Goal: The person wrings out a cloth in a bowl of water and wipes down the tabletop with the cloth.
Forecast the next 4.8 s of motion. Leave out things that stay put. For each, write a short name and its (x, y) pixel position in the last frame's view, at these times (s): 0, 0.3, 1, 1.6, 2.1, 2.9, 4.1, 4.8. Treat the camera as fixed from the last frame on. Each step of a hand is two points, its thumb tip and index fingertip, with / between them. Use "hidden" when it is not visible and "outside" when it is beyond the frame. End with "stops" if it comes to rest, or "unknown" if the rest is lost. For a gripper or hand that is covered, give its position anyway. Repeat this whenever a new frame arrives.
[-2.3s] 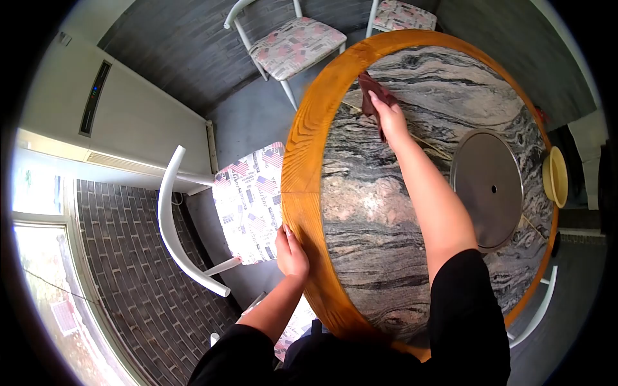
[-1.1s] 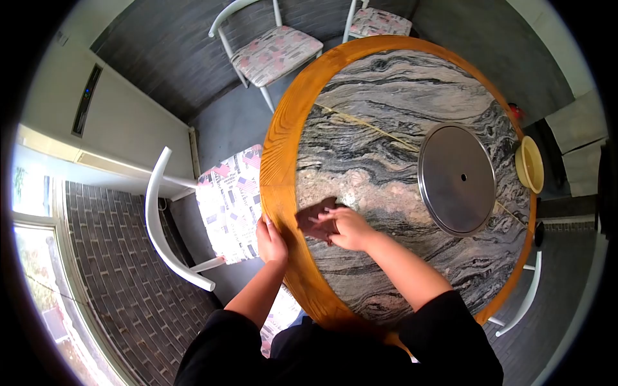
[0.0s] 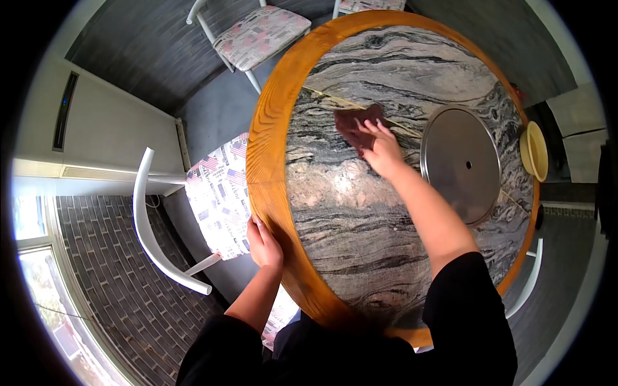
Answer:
dark brown cloth: (357, 126) (354, 170) (417, 168) (416, 136) (380, 204) (440, 92) (338, 249) (369, 297)
white chair with patterned seat: (279, 314) (279, 314) (279, 314) (279, 314) (279, 314) (279, 314) (279, 314) (274, 328)
left hand: (258, 220)/(254, 216) (257, 220)/(252, 215) (256, 220)/(253, 215) (258, 218)/(252, 215) (257, 218)/(255, 214) (252, 226)/(252, 219) (256, 292)/(246, 284) outside
right hand: (360, 148)/(351, 130) (358, 193)/(351, 176) (439, 157)/(430, 152) (408, 154)/(413, 135) (372, 227)/(377, 205) (430, 96)/(439, 97) (340, 268)/(333, 249) (375, 308)/(368, 297)

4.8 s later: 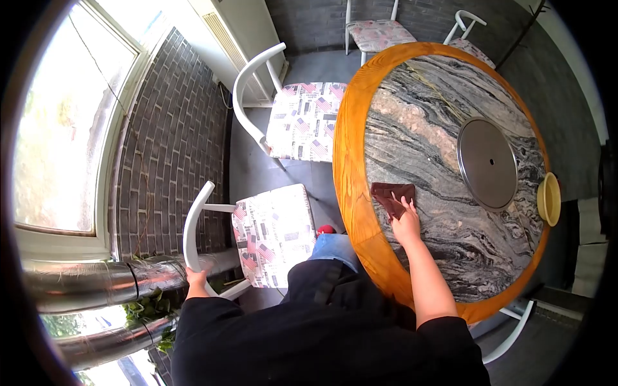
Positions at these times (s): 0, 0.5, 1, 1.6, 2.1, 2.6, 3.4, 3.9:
dark brown cloth: (392, 197) (393, 198) (392, 198) (393, 196) (400, 196) (406, 184) (397, 167) (389, 157)
white chair with patterned seat: (268, 235) (265, 248) (268, 251) (257, 230) hidden hidden hidden hidden
white chair with patterned seat: (301, 121) (301, 121) (301, 121) (301, 121) (303, 117) (301, 117) (268, 122) (268, 114)
left hand: (206, 270)/(190, 269) (201, 284)/(189, 284) (203, 294)/(186, 290) (222, 195)/(221, 210) (241, 85)/(245, 93) (238, 92)/(240, 93) (199, 109)/(201, 112) (219, 92)/(216, 77)
right hand: (391, 214)/(392, 197) (393, 214)/(392, 200) (392, 213)/(391, 202) (391, 208)/(391, 197) (410, 192)/(408, 195) (414, 178)/(417, 200) (401, 158)/(412, 168) (373, 163)/(390, 154)

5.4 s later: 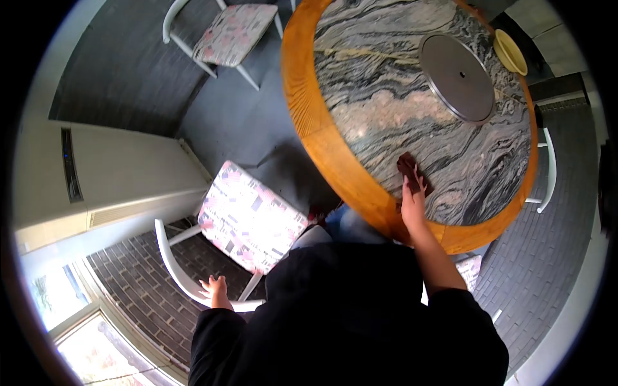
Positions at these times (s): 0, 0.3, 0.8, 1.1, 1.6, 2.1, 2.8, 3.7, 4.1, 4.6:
dark brown cloth: (412, 173) (446, 151) (461, 128) (429, 59) (312, 28) (304, 26) outside outside outside outside
left hand: (223, 277)/(211, 274) (255, 229)/(243, 221) (249, 141)/(247, 138) (243, 106)/(244, 104) (258, 45)/(263, 55) (289, 7)/(305, 17) (294, 14)/(308, 20) (310, 4)/(316, 13) outside outside
right hand: (402, 182)/(408, 168) (473, 157)/(460, 146) (484, 133)/(473, 119) (416, 55)/(426, 61) (293, 34)/(301, 31) (297, 35)/(295, 26) (318, 1)/outside outside outside outside

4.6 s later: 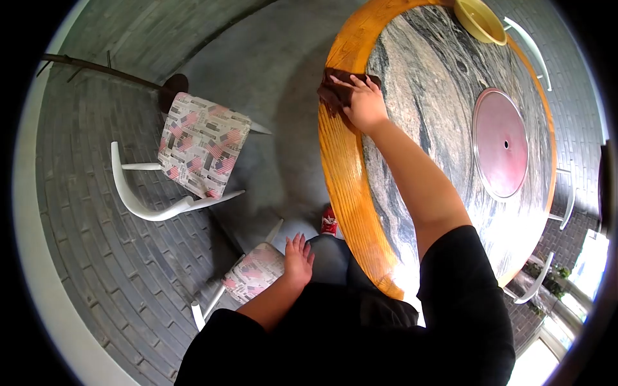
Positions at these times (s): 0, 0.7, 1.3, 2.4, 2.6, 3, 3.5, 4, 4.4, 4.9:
dark brown cloth: (347, 91) (417, 238) (439, 289) (476, 184) (460, 197) (456, 235) (449, 239) (452, 221) (473, 187) (476, 177)
left hand: (286, 238)/(299, 233) (325, 193)/(346, 185) (328, 192)/(332, 182) (326, 190)/(330, 183) (330, 189)/(329, 182) (444, 243)/(457, 229) (453, 235)/(457, 212) (449, 210)/(458, 205) (475, 173)/(484, 171) (479, 163)/(488, 160)
right hand: (349, 106)/(335, 78) (417, 259)/(406, 247) (430, 307)/(431, 292) (460, 200)/(469, 188) (443, 215)/(453, 202) (439, 262)/(449, 248) (452, 232)/(464, 235) (456, 217)/(465, 213) (482, 180)/(487, 175) (488, 167)/(492, 165)

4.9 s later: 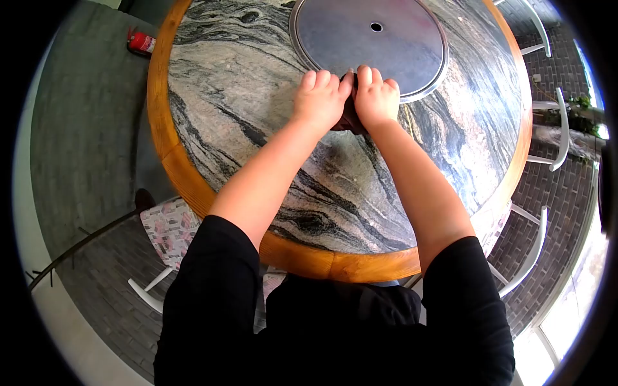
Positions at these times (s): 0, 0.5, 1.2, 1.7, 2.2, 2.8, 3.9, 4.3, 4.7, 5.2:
dark brown cloth: (350, 106) (345, 162) (372, 254) (428, 248) (432, 185) (403, 154) (391, 216) (404, 248) (439, 206) (356, 121)
left hand: (337, 91)/(349, 74) (331, 150)/(341, 123) (365, 251)/(374, 232) (422, 238)/(434, 225) (418, 175)/(416, 153) (268, 273)/(257, 275) (392, 249)/(403, 222) (398, 270)/(407, 253) (358, 285)/(341, 279) (255, 265)/(238, 257)
right hand: (357, 81)/(361, 72) (353, 143)/(355, 134) (376, 243)/(379, 237) (431, 229)/(438, 222) (435, 174)/(447, 152) (407, 170)/(396, 149) (390, 233)/(387, 218) (407, 269)/(401, 258) (470, 200)/(448, 186) (354, 141)/(349, 116)

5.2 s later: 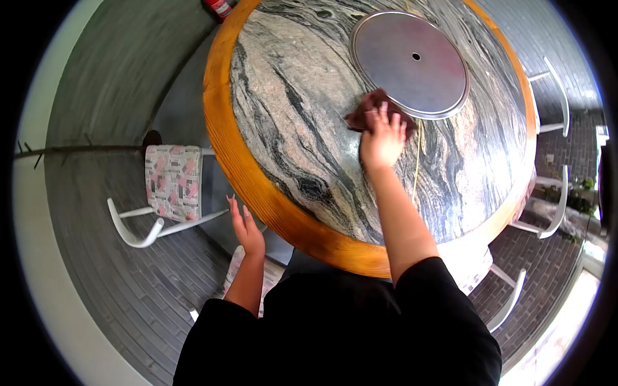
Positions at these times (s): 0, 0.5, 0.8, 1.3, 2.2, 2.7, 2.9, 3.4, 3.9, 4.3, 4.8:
dark brown cloth: (379, 116) (381, 156) (409, 176) (320, 175) (400, 217) (383, 232) (339, 238) (290, 240) (283, 231) (265, 211) (237, 181)
left hand: (245, 209)/(233, 196) (227, 170)/(222, 162) (228, 168)/(223, 161) (228, 169)/(222, 163) (278, 236)/(270, 223) (279, 250)/(269, 242) (283, 257)/(269, 246) (278, 268)/(260, 255) (310, 254)/(286, 233) (287, 241)/(265, 212) (254, 209)/(237, 180)
right hand: (371, 131)/(374, 110) (382, 171)/(382, 157) (399, 198)/(410, 178) (314, 197)/(313, 178) (406, 235)/(403, 218) (382, 254)/(380, 239) (346, 258)/(336, 242) (304, 262)/(286, 247) (298, 248)/(287, 227) (277, 228)/(269, 206) (247, 198)/(240, 175)

